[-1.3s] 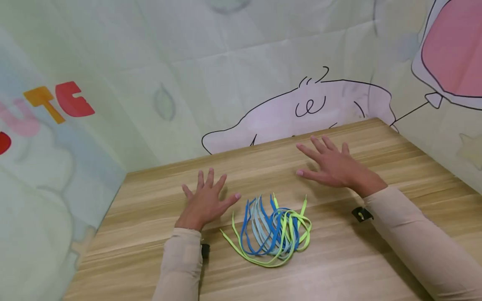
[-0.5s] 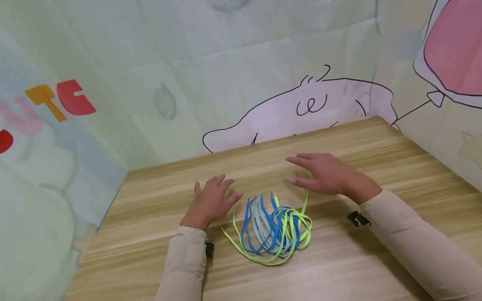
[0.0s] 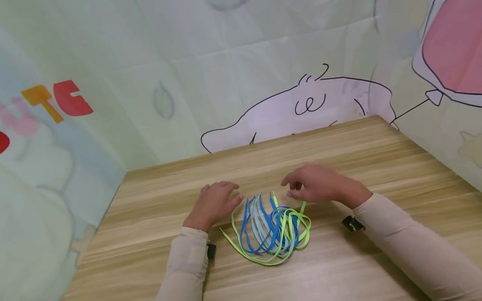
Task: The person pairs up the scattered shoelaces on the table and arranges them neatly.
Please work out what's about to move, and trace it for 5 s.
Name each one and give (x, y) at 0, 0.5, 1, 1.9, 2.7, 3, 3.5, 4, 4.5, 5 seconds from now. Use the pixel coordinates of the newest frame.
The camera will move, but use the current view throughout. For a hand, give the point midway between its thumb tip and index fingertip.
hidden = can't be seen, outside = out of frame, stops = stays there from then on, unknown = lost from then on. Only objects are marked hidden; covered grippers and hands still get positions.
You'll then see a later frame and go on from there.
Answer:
neon green shoelace: (283, 228) (283, 228) (283, 226) (277, 214) (272, 207) (273, 194) (268, 189) (269, 185) (272, 176) (270, 171)
left hand: (232, 191) (232, 191) (234, 192) (235, 192) (255, 191) (264, 192) (258, 191) (250, 190) (239, 187) (227, 183)
right hand: (276, 190) (275, 205) (277, 212) (278, 194) (276, 192) (276, 186) (277, 179) (281, 170) (289, 162) (293, 158)

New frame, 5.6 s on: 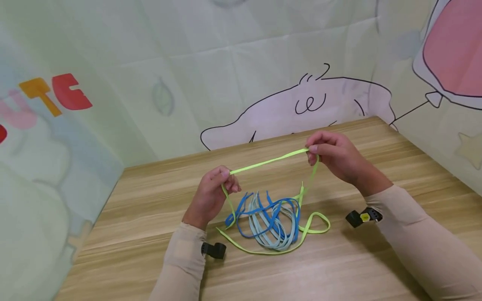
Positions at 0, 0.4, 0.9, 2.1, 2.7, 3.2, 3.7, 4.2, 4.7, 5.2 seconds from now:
neon green shoelace: (267, 161) (267, 157) (269, 155) (266, 148) (263, 146) (262, 149) (262, 152) (263, 156) (262, 159) (261, 167)
left hand: (219, 177) (214, 174) (213, 171) (196, 165) (186, 163) (182, 163) (185, 162) (189, 163) (189, 165) (192, 168)
right hand: (300, 149) (301, 145) (305, 141) (317, 131) (321, 129) (320, 132) (319, 136) (322, 141) (324, 142) (318, 146)

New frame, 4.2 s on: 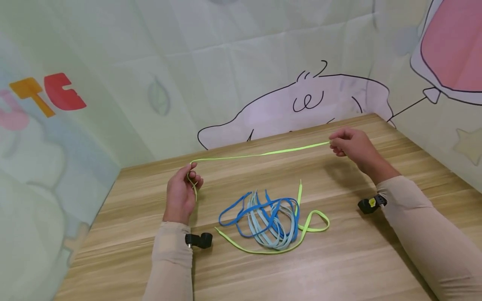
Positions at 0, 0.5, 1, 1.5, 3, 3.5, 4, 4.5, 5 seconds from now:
neon green shoelace: (261, 155) (260, 158) (259, 166) stops
left hand: (186, 163) (186, 165) (189, 168) (190, 168) (179, 172) (176, 173) (177, 175) (173, 177) (160, 179)
right hand: (320, 139) (322, 140) (316, 144) (314, 142) (312, 153) (306, 158) (314, 158) (323, 154) (327, 154)

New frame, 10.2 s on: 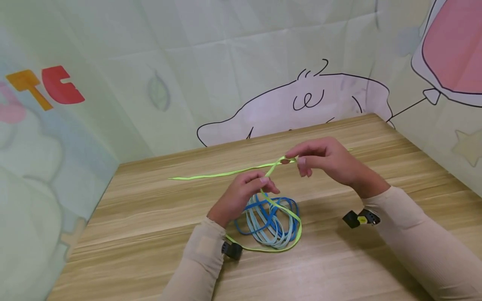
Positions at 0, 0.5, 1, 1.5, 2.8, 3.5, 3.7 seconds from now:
neon green shoelace: (286, 211) (280, 207) (263, 205) (248, 196) (243, 154) (258, 156) (258, 156)
left hand: (262, 182) (251, 179) (240, 175) (231, 172) (219, 160) (213, 166) (213, 166)
right hand: (283, 159) (292, 151) (292, 149) (299, 146) (321, 133) (324, 132) (327, 131)

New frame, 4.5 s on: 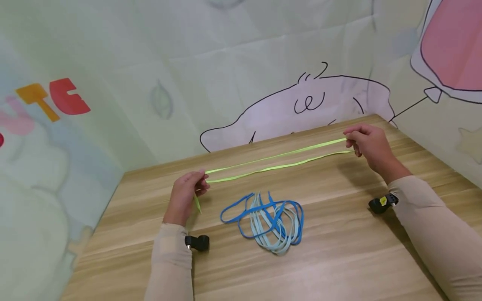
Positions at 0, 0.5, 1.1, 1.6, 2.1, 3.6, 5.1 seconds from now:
neon green shoelace: (267, 158) (269, 159) (267, 160) (267, 163) (267, 167) (266, 177) (267, 177)
left hand: (198, 174) (192, 175) (186, 177) (179, 180) (176, 182) (173, 187) (223, 183)
right hand: (334, 134) (335, 133) (337, 136) (337, 140) (337, 144) (336, 151) (318, 151)

